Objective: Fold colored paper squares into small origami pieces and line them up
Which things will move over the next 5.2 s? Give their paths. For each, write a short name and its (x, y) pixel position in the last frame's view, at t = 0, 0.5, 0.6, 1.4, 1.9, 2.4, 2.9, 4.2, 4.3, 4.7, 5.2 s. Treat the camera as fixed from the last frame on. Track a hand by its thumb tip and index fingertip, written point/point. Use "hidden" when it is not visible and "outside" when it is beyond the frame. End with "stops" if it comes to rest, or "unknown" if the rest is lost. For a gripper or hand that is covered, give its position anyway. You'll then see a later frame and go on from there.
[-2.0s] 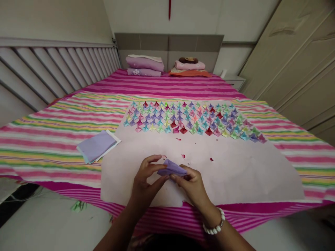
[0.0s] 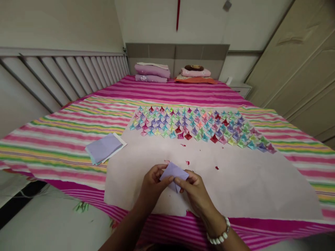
lavender origami paper: (174, 174) (175, 172) (175, 173) (176, 181) (173, 176) (175, 174) (180, 181) (177, 187) (177, 187) (177, 176) (172, 171)
left hand: (174, 176)/(168, 169) (172, 180)/(173, 172) (172, 180)/(172, 171) (175, 179)/(175, 181) (179, 179)/(178, 177) (176, 179)/(175, 185) (174, 183)/(170, 190) (172, 185)/(168, 192) (172, 184)/(168, 191) (174, 176)/(172, 177) (174, 173)/(176, 177)
right hand: (175, 178)/(177, 182) (174, 178)/(176, 178) (174, 179)/(176, 180) (177, 178)/(178, 178) (178, 172)/(180, 175) (178, 172)/(179, 177) (178, 172)/(180, 175) (180, 179)/(181, 186) (180, 179)/(180, 185) (176, 177)/(179, 182) (177, 174)/(172, 177)

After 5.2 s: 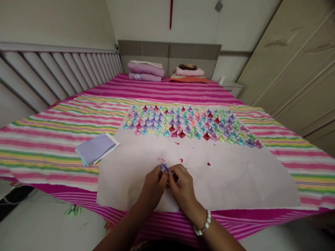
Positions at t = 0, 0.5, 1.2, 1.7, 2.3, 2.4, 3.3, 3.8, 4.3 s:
lavender origami paper: (165, 168) (164, 171) (172, 173) (172, 173) (174, 173) (173, 172) (172, 170) (172, 170) (168, 172)
left hand: (167, 171)/(169, 174) (165, 173)/(168, 166) (168, 180)/(171, 175) (167, 181)/(166, 165) (171, 183)/(164, 175) (172, 183)/(165, 178) (172, 176)/(169, 177) (167, 178)/(174, 174) (169, 179)/(173, 180)
right hand: (170, 171)/(165, 175) (172, 174)/(165, 172) (175, 170)/(174, 168) (174, 168)/(176, 169) (174, 168)/(176, 169) (175, 168)/(177, 168) (173, 168)/(174, 168) (170, 171)/(172, 171) (173, 163)/(172, 171)

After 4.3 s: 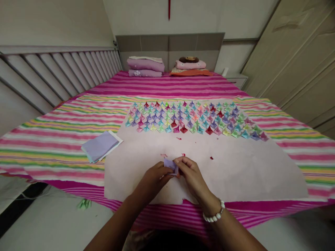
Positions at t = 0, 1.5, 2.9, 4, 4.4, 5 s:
lavender origami paper: (171, 167) (167, 168) (179, 175) (180, 180) (176, 181) (174, 173)
left hand: (171, 174)/(176, 175) (163, 174)/(169, 172) (171, 180)/(169, 176) (171, 184)/(174, 177) (171, 186)/(173, 179) (168, 176)/(167, 174)
right hand: (175, 158)/(174, 166) (176, 160)/(172, 156) (171, 174)/(175, 171) (171, 180)/(175, 176) (171, 183)/(171, 176) (170, 174)/(170, 164)

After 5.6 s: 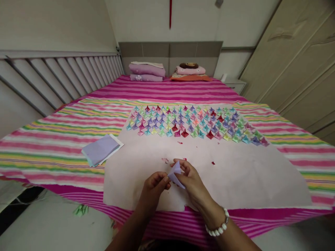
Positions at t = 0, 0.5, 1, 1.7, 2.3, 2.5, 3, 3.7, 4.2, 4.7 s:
lavender origami paper: (176, 174) (172, 170) (172, 170) (171, 176) (169, 176) (171, 172) (168, 156) (169, 157) stops
left hand: (170, 177)/(168, 179) (168, 176)/(167, 176) (171, 178)/(170, 178) (170, 171)/(171, 172) (169, 165)/(168, 180) (169, 164)/(172, 169) (171, 155)/(170, 158) (170, 158)/(167, 157) (167, 158)/(169, 158) (170, 163)/(170, 156)
right hand: (172, 174)/(174, 161) (169, 180)/(168, 177) (169, 174)/(172, 175) (168, 177)/(171, 179) (166, 181)/(170, 186) (168, 176)/(171, 182) (168, 161)/(171, 155) (170, 159)/(171, 156) (173, 161)/(171, 158) (174, 156)/(174, 153)

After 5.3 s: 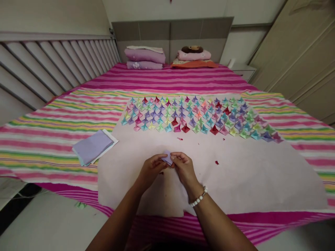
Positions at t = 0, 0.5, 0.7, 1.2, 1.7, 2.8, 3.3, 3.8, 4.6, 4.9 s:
left hand: (167, 163)/(167, 157) (168, 160)/(168, 159) (166, 161)/(170, 159) (168, 162)/(168, 158) (165, 161)/(167, 160) (165, 158)/(165, 155) (165, 160)/(166, 158) (166, 159)/(165, 158) (169, 160)/(171, 154) (165, 163)/(174, 160)
right hand: (171, 157)/(171, 154) (169, 159)/(172, 148) (169, 159)/(171, 156) (169, 160)/(173, 149) (168, 161)/(170, 152) (171, 158)/(171, 158) (170, 158)/(170, 161) (168, 161)/(167, 159) (171, 160)/(170, 157) (172, 157)/(171, 157)

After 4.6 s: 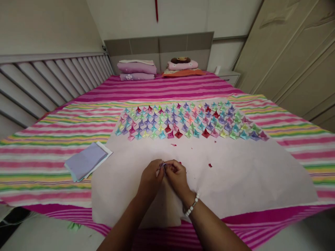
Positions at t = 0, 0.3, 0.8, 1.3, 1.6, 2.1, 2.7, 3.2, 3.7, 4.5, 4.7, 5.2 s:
left hand: (163, 167)/(164, 161) (159, 171)/(168, 167) (160, 165)/(163, 164) (163, 162)/(162, 165) (159, 160)/(156, 171) (161, 167)/(154, 165) (161, 170)/(159, 168) (162, 169)/(161, 169) (164, 168)/(160, 169) (162, 163)/(161, 168) (164, 164)/(163, 165) (163, 167)/(164, 168)
right hand: (165, 167)/(165, 165) (166, 164)/(165, 164) (164, 164)/(163, 169) (162, 167)/(165, 172) (160, 169)/(165, 175) (161, 168)/(164, 171) (161, 169)/(163, 167) (164, 169)/(164, 167) (165, 167)/(164, 165) (166, 164)/(168, 152) (167, 163)/(169, 153) (165, 167)/(166, 163)

